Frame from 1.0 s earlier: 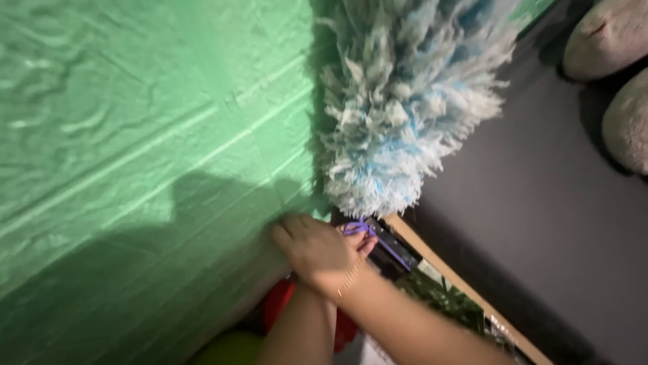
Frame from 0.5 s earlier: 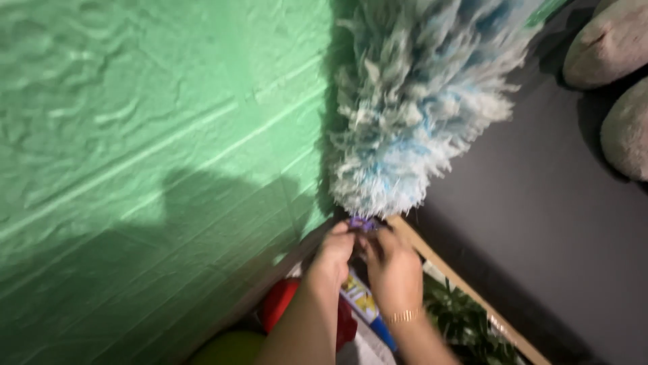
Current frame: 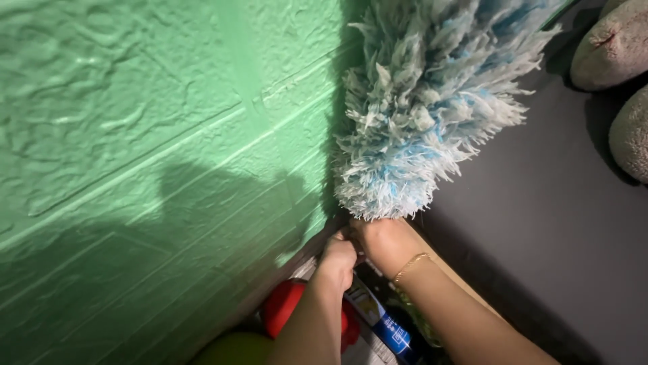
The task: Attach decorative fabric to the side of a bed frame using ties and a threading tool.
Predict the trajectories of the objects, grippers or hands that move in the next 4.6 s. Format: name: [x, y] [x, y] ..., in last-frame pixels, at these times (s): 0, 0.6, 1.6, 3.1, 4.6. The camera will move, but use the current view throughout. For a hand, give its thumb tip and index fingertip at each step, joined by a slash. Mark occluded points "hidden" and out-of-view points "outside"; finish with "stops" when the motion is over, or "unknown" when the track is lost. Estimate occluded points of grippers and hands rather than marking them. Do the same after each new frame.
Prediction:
blue spray can: [381, 320] [381, 320] [381, 320] [349, 287] hidden
green leaf-print fabric: [423, 324] [423, 324] [423, 324] [423, 324] [457, 355]
left hand: [357, 238]/[363, 228] [349, 231]/[358, 227] [360, 250]/[358, 241] [354, 317]/[332, 268] [355, 236]/[355, 231]
right hand: [360, 239]/[357, 229] [336, 224]/[329, 216] [362, 251]/[356, 230] [362, 300]/[372, 261] [467, 311]/[463, 278]

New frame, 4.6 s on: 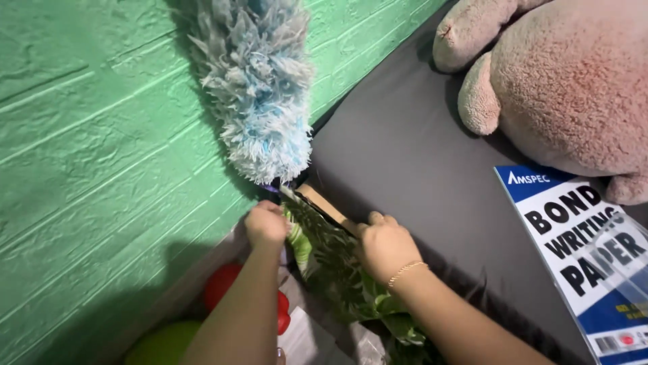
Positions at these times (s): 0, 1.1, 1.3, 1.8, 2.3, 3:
blue spray can: hidden [287, 242] [291, 245] [305, 256] stops
green leaf-print fabric: [359, 289] [378, 292] [378, 292] [389, 303] [427, 317] outside
left hand: [282, 215]/[282, 211] [266, 221]/[264, 212] [275, 222]/[271, 219] [283, 224]/[277, 215] [382, 234]/[380, 233] [472, 294]/[479, 287]
right hand: [357, 248]/[355, 225] [401, 274]/[396, 248] [402, 278]/[402, 258] [416, 283]/[409, 263] [488, 332]/[479, 304] outside

